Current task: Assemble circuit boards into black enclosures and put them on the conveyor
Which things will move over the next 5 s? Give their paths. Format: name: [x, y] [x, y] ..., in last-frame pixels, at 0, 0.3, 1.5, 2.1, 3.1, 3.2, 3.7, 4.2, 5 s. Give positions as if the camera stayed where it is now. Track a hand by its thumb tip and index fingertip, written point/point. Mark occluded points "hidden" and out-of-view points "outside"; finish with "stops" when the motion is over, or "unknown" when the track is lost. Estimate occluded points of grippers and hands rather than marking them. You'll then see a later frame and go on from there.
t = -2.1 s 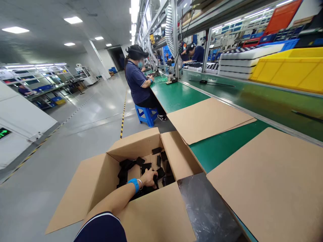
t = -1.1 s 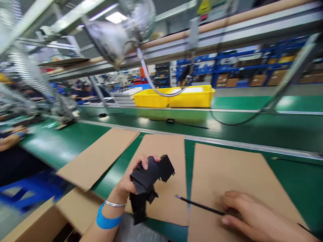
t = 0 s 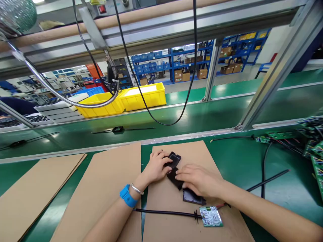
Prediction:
black plastic enclosure: [193, 196] [193, 196] [193, 197] [189, 209] [184, 212] [183, 212] [183, 214] [193, 211] [197, 214]
black plastic enclosure: [176, 177] [191, 163] [193, 165] stops
green circuit board with cables: [211, 216] [211, 216] [193, 195] [188, 208] [182, 210] [181, 210] [182, 211] [193, 209] [197, 214]
left hand: [171, 169]/[174, 162] [174, 164]/[173, 161] [190, 208]/[190, 184] [185, 216]/[183, 197] [171, 203]/[176, 210] [170, 207]/[176, 212] [170, 203]/[176, 206] [188, 221]/[197, 209] [184, 214]/[192, 214]
right hand: [186, 183]/[176, 178] [199, 160]/[196, 156] [198, 188]/[193, 187] [193, 201]/[194, 205] [190, 202]/[191, 204] [190, 200]/[190, 203] [180, 198]/[180, 191] [198, 217]/[194, 199] [210, 199]/[207, 207]

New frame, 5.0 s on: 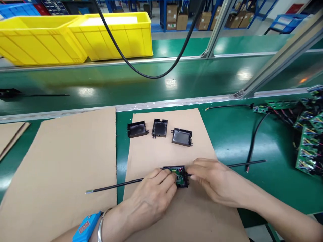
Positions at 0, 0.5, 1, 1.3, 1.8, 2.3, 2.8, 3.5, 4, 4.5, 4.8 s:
black plastic enclosure: [178, 177] [177, 177] [171, 171] [168, 170] [141, 86] [132, 88] stops
black plastic enclosure: [182, 137] [182, 137] [182, 137] [182, 137] [182, 137] [182, 137] [182, 137] [182, 137] [182, 137] [179, 165] [179, 179]
green circuit board with cables: [178, 177] [176, 175] [171, 169] [167, 170] [141, 86] [132, 88] stops
green circuit board with cables: [260, 108] [260, 108] [260, 108] [260, 108] [260, 108] [261, 104] [312, 90] [213, 144] [179, 150] [181, 161] [180, 173]
left hand: [167, 189]/[176, 186] [169, 193]/[183, 177] [169, 192]/[181, 176] [174, 190]/[182, 167] [151, 88]/[152, 73] [179, 109]/[179, 105] [198, 160]/[212, 123] unknown
right hand: [198, 174]/[193, 182] [195, 174]/[197, 182] [198, 173]/[191, 176] [192, 173]/[192, 177] [241, 96]/[239, 87] [262, 107]/[266, 107] outside unknown

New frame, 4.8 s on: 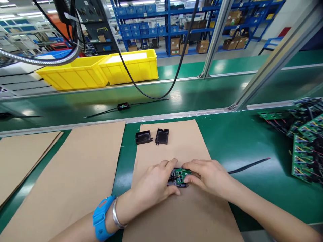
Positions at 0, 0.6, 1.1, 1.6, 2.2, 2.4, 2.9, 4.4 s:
green circuit board with cables: [180, 176] [173, 180] [173, 178] [174, 178] [182, 177] [182, 178] [183, 178] [180, 176]
left hand: [177, 189]/[177, 162] [165, 178]/[171, 172] [157, 185]/[163, 186] [162, 176]/[164, 181] [175, 188]/[183, 182] [174, 186]/[180, 184] [175, 190]/[178, 187] [171, 192]/[182, 186]
right hand: [185, 177]/[182, 169] [179, 178]/[180, 178] [178, 177]/[181, 178] [168, 171]/[171, 169] [186, 189]/[182, 174] [186, 189]/[181, 174] [186, 191]/[181, 172] [198, 176]/[193, 179]

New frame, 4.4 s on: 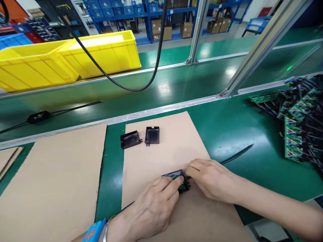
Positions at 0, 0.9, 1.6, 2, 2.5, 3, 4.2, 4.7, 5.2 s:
black plastic enclosure: [179, 181] [169, 186] [175, 188] [132, 75] [34, 115] stops
black plastic enclosure: [152, 135] [152, 135] [152, 135] [152, 135] [152, 135] [162, 143] hidden hidden [159, 143]
black plastic enclosure: [130, 140] [130, 140] [130, 140] [130, 140] [137, 142] [152, 170] stops
green circuit board with cables: [177, 179] [169, 186] [174, 188] [133, 75] [34, 115] stops
strip of wired circuit boards: hidden hidden hidden hidden hidden [266, 90] [192, 138] [186, 139] [185, 184]
left hand: [169, 201]/[180, 190] [165, 194]/[170, 177] [170, 200]/[173, 176] [125, 88]/[121, 79] [147, 145]/[148, 130] [160, 152]/[159, 140] unknown
right hand: [196, 176]/[192, 179] [175, 184]/[169, 175] [172, 188]/[174, 176] [260, 132]/[261, 125] unknown

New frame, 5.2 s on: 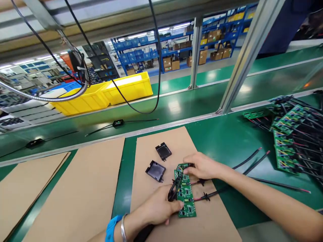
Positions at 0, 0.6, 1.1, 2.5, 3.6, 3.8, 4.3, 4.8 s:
black plastic enclosure: [156, 171] [156, 171] [156, 171] [165, 175] [170, 178] stops
strip of wired circuit boards: [185, 191] [187, 202] [190, 209] stops
green circuit board with cables: hidden [192, 185] [189, 182] [164, 170] [168, 175] stops
left hand: [185, 205]/[183, 201] [183, 206]/[183, 199] [176, 206]/[177, 206] [162, 171]/[161, 172] [162, 184]/[162, 172] [156, 177]/[159, 179] [162, 170]/[161, 184] [157, 176]/[157, 182]
right hand: [184, 175]/[186, 173] [190, 191]/[189, 189] [190, 188]/[193, 187] [174, 173]/[167, 170] [176, 171]/[172, 174] stops

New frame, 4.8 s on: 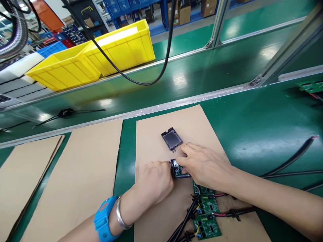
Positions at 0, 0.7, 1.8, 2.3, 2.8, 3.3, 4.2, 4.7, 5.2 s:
black plastic enclosure: [172, 139] [172, 139] [172, 139] [172, 139] [172, 139] [172, 139] [172, 139] [172, 139] [178, 165]
black plastic enclosure: [180, 169] [184, 172] [185, 165] [184, 165] [183, 164] [185, 164] [183, 167] [151, 85] [151, 85]
green circuit board with cables: [179, 168] [181, 174] [182, 164] [182, 163] [181, 161] [184, 162] [183, 167] [151, 85] [151, 85]
green circuit board with cables: hidden hidden [207, 185] [207, 185] [207, 185] [207, 185] [207, 185] [207, 185] [196, 178]
left hand: [166, 170]/[165, 175] [175, 176]/[178, 171] [178, 180]/[187, 174] [177, 183]/[187, 174] [177, 186]/[188, 174] [176, 180]/[190, 172] [173, 175]/[174, 154] [160, 115]/[159, 104] [191, 190]/[185, 155]
right hand: [188, 165]/[185, 168] [191, 180]/[181, 162] [203, 163]/[201, 173] [199, 170]/[203, 176] [203, 163]/[203, 173] [209, 164]/[202, 171] [205, 156]/[202, 158] [207, 100]/[201, 95] [207, 176]/[205, 181]

